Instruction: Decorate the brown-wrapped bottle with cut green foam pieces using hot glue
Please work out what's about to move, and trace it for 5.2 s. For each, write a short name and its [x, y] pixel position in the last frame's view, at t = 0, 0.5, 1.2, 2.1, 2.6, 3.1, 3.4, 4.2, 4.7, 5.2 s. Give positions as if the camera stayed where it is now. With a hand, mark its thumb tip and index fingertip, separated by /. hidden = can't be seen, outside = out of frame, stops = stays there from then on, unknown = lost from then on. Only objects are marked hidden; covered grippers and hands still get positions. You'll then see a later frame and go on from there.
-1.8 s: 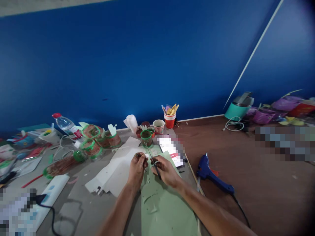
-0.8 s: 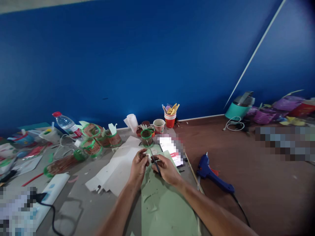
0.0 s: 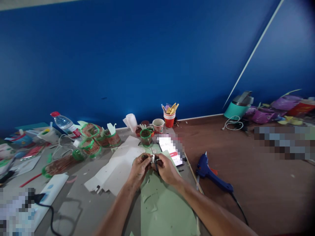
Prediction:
small light green foam piece: [153, 159] [143, 153] stops
left hand: [153, 158]/[150, 157] [145, 153]/[142, 155] [145, 152]/[142, 154] [144, 153]/[142, 153] [144, 152]/[142, 153] [146, 154]/[143, 155] [146, 154]/[143, 155] [145, 153]/[142, 154] [142, 152]/[140, 154] [141, 152]/[139, 154]
right hand: [153, 165]/[151, 158] [150, 169]/[149, 163] [150, 173]/[147, 166] [150, 172]/[147, 166] [151, 171]/[147, 167] [151, 170]/[148, 167] [151, 170]/[148, 167] [153, 162]/[151, 162] [157, 161]/[151, 163] [158, 161]/[152, 163]

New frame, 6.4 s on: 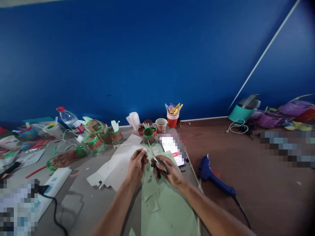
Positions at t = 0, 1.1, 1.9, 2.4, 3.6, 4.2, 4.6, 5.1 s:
left hand: [146, 150]/[144, 152] [151, 153]/[148, 156] [151, 153]/[149, 157] [150, 152]/[147, 155] stops
right hand: [156, 162]/[153, 162] [150, 168]/[150, 164] stops

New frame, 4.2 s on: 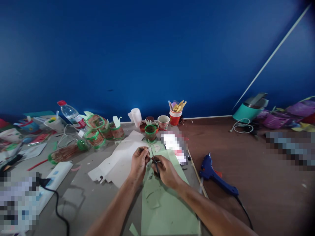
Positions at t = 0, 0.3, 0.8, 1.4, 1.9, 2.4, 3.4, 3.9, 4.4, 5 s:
small light green foam piece: [150, 151] [150, 150] [150, 150] [148, 149] [145, 148] [149, 150] [148, 150] [147, 150] [146, 148] [144, 146]

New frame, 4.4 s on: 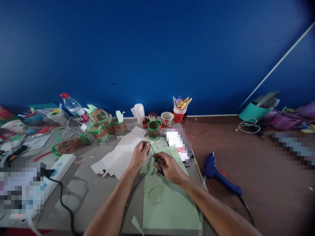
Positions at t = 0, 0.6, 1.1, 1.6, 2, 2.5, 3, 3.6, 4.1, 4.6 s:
black-handled scissors: [158, 161] [157, 160] [160, 158] [161, 155] [160, 154] [160, 155] [158, 158] [155, 157] [153, 159] [152, 163]
left hand: [150, 143]/[147, 149] [147, 141]/[146, 144] [146, 144]/[144, 141] [135, 139]/[142, 138] [135, 139]/[143, 138] [139, 139]/[141, 141] [156, 147]/[152, 152] [154, 146]/[148, 151] [153, 146]/[147, 151] [139, 138]/[140, 141]
right hand: [154, 164]/[153, 160] [152, 163]/[153, 161] [154, 162]/[155, 158] [160, 158]/[159, 147] [160, 161]/[156, 149] [161, 161]/[156, 150] [159, 163]/[154, 152] [158, 159]/[153, 155] stops

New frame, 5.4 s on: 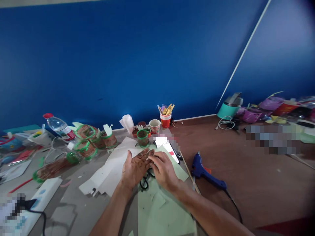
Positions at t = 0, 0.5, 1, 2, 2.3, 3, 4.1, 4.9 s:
brown-wrapped bottle with green trim: [143, 138] [143, 138] [143, 138] [143, 138] [143, 138] hidden [141, 160] [142, 162]
left hand: [131, 150]/[147, 150] [133, 150]/[146, 151] [135, 149]/[149, 151] [142, 153]/[145, 154] [140, 150]/[139, 151] unknown
right hand: [154, 163]/[147, 158] [153, 163]/[148, 156] [152, 163]/[147, 159] [156, 158]/[153, 161] [155, 159]/[153, 162] [155, 160]/[153, 163] [152, 162]/[150, 166] [154, 159]/[154, 161]

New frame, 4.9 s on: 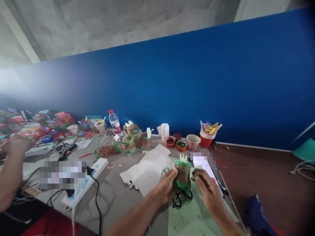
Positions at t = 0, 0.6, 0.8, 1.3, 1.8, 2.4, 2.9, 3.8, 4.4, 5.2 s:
brown-wrapped bottle with green trim: [183, 174] [183, 175] [184, 177] [188, 177] [176, 165] [176, 167] [180, 170] [176, 169] stops
blue hot glue gun: [257, 220] [257, 220] [257, 220] [257, 220] [257, 220] [260, 220] [262, 220] [227, 188] [212, 187] [208, 194]
left hand: [178, 168]/[184, 173] [174, 167]/[186, 171] [176, 169]/[188, 173] [181, 170]/[187, 173] [172, 161]/[176, 161] [171, 161]/[176, 161] [176, 165]/[181, 166] [172, 164]/[180, 167] [175, 166]/[177, 168] [177, 170]/[175, 166]
right hand: [195, 176]/[193, 178] [192, 175]/[192, 180] [193, 175]/[193, 179] [193, 174]/[191, 178] [196, 173]/[194, 172] [221, 185]/[217, 180] outside/[263, 221] [224, 193]/[207, 183] [203, 192]/[201, 190] [198, 197]/[204, 199]

